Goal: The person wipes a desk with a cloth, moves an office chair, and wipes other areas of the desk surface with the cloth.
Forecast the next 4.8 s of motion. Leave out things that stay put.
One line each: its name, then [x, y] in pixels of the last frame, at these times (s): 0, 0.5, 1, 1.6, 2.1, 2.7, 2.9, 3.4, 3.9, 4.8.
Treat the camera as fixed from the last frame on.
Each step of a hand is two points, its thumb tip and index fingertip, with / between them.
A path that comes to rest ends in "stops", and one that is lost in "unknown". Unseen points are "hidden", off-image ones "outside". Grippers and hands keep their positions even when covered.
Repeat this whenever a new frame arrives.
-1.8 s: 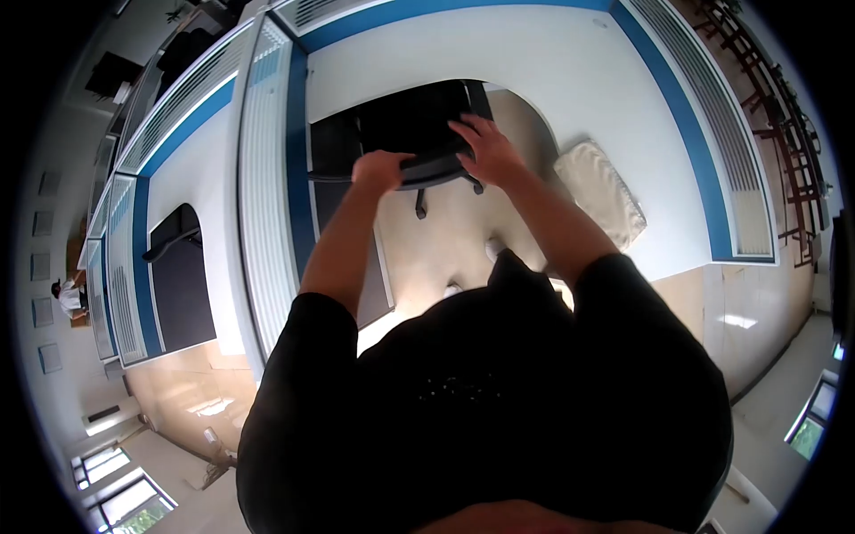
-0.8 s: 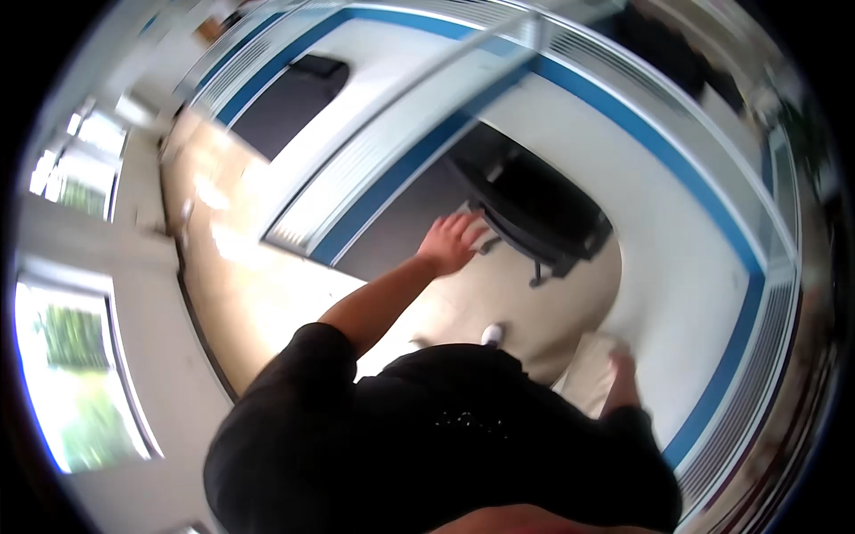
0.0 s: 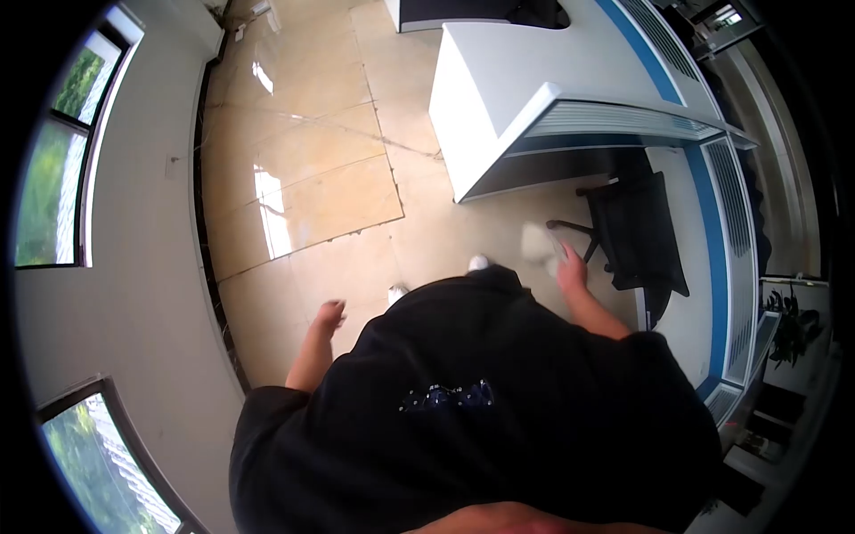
black office chair: [538, 13] [538, 13] [538, 13] [538, 13] [538, 13] [531, 3] outside outside outside [368, 3]
beige cloth: [540, 246] [357, 139] [459, 55] [487, 73] hidden hidden hidden [494, 79] stops
left hand: [343, 298]/[344, 302] [346, 125]/[330, 111] [357, 55]/[355, 48] [274, 78]/[270, 82] [349, 17]/[350, 20] outside outside outside outside outside
right hand: [563, 260]/[561, 241] [389, 120]/[371, 106] [484, 52]/[490, 54] [485, 61]/[506, 65] outside outside outside outside outside outside

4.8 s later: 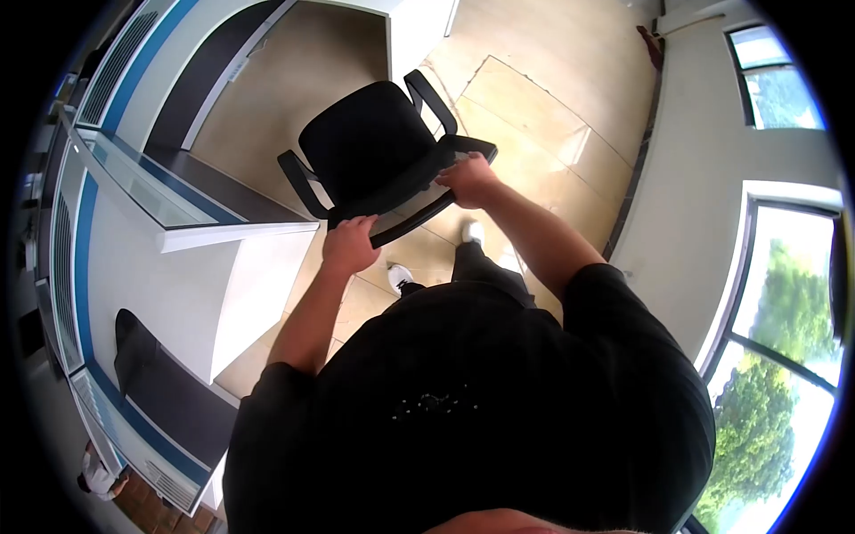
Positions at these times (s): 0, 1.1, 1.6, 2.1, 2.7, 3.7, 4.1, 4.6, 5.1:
black office chair: [378, 154] [533, 216] [557, 231] [536, 199] [548, 198] stops
beige cloth: outside outside outside outside outside outside outside outside [319, 20]
left hand: [376, 245]/[374, 215] [516, 291]/[526, 273] [504, 276]/[508, 264] [414, 220]/[418, 205] [305, 193]/[305, 197] outside outside outside [299, 16]/[302, 17]
right hand: [456, 188]/[440, 184] [585, 282]/[577, 277] [567, 317]/[570, 301] [524, 229]/[523, 236] [465, 174]/[478, 186] outside outside/[443, 3] outside/[415, 4] [363, 40]/[374, 45]

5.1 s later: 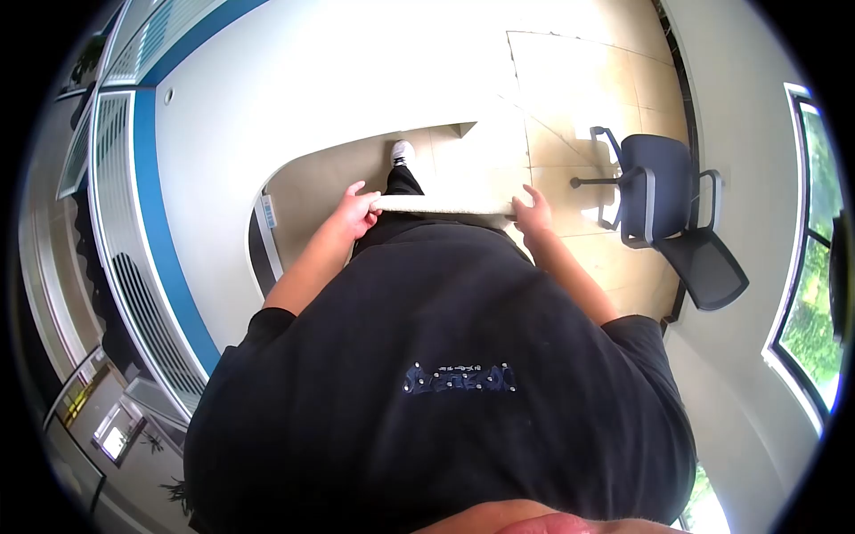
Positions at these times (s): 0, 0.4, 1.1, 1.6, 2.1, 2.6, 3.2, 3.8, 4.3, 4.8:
beige cloth: [444, 206] [422, 106] [423, 93] [401, 5] outside outside outside outside outside [394, 14]
left hand: [376, 193]/[366, 182] [358, 98]/[349, 91] [414, 115]/[403, 85] [396, 20]/[390, 0] outside outside outside outside outside [375, 4]/outside
right hand: [512, 197]/[517, 189] [489, 89]/[506, 79] [442, 106]/[479, 77] [426, 13]/outside outside outside outside outside outside [408, 8]/outside

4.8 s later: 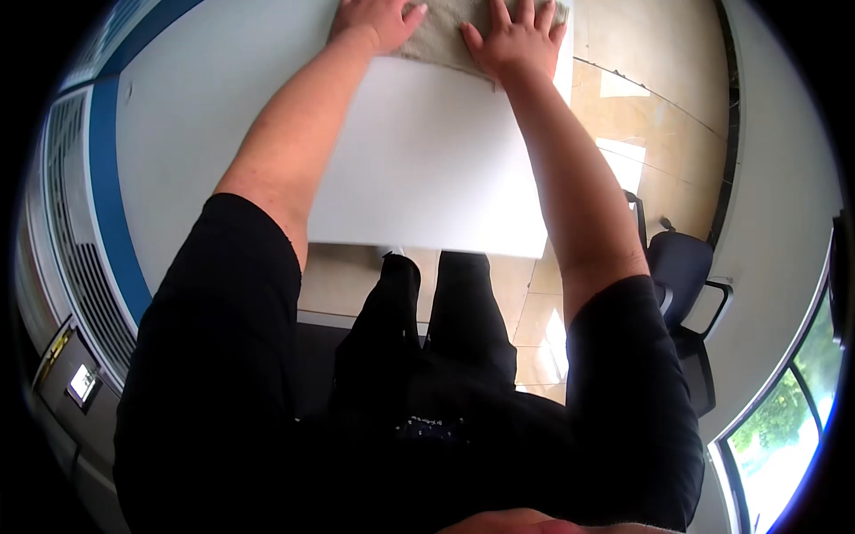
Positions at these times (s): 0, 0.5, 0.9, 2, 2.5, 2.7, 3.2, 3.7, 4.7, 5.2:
beige cloth: [445, 32] [382, 190] [381, 188] outside outside [377, 36] [315, 168] [316, 157] [276, 168] [273, 199]
left hand: [417, 1]/outside [357, 192]/[347, 151] [365, 198]/[347, 149] outside outside [363, 41]/[348, 9] unknown
right hand: [470, 26]/outside [400, 202]/[421, 159] [405, 199]/[426, 156] outside outside [386, 33]/outside [322, 175]/[339, 132] [326, 160]/[338, 120] [262, 151]/[282, 107] [269, 192]/[272, 155]

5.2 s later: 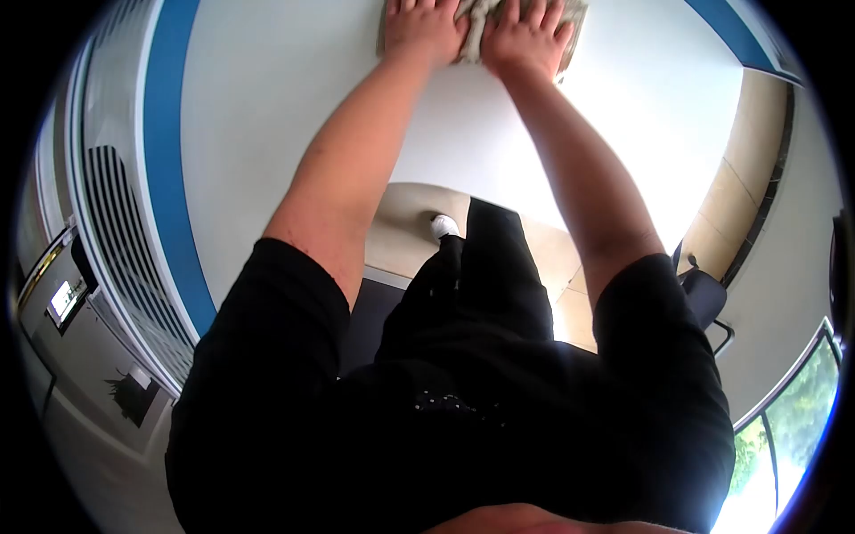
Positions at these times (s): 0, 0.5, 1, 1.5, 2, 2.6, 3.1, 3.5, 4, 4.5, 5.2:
beige cloth: [477, 29] [558, 14] [438, 50] outside outside [401, 111] [413, 137] [398, 53] outside outside [364, 127]
left hand: [459, 13]/outside [546, 13]/outside [424, 49]/[423, 17] outside outside [393, 120]/[376, 89] [401, 145]/[389, 112] [388, 53]/[380, 23] outside outside [351, 139]/[324, 117]
right hand: [493, 14]/outside [566, 22]/[581, 3] [441, 53]/[471, 23] outside outside [414, 113]/[418, 74] [433, 148]/[447, 112] [414, 58]/[427, 29] outside outside [376, 125]/[401, 82]

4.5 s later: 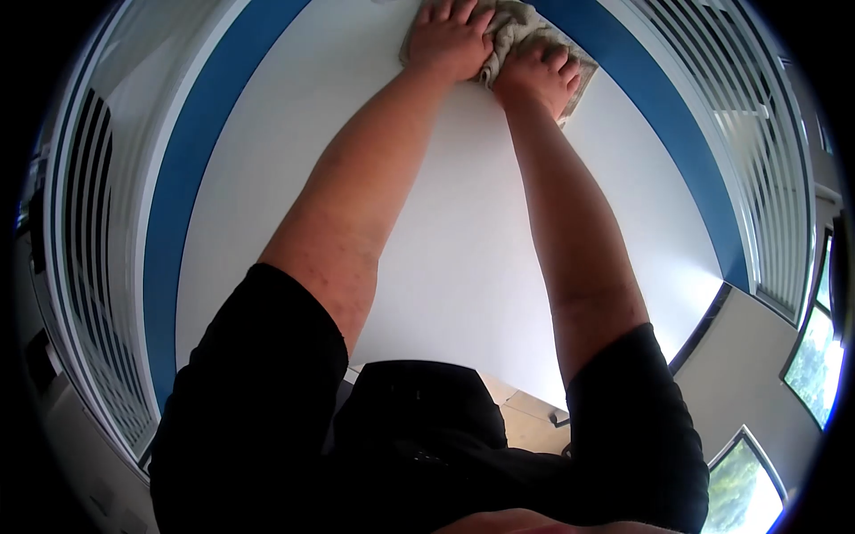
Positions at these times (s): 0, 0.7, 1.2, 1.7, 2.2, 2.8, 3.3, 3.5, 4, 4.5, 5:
beige cloth: [498, 48] [405, 228] [411, 210] [424, 102] [433, 29] [433, 8] [450, 3] [448, 1] [417, 3] [402, 12] [308, 71]
left hand: [487, 34]/[489, 2] [385, 236]/[364, 195] [392, 209]/[369, 169] [401, 99]/[380, 63] [410, 21]/outside outside outside outside outside [383, 2]/outside [279, 105]/[249, 88]
right hand: [513, 50]/[545, 40] [419, 229]/[470, 196] unknown

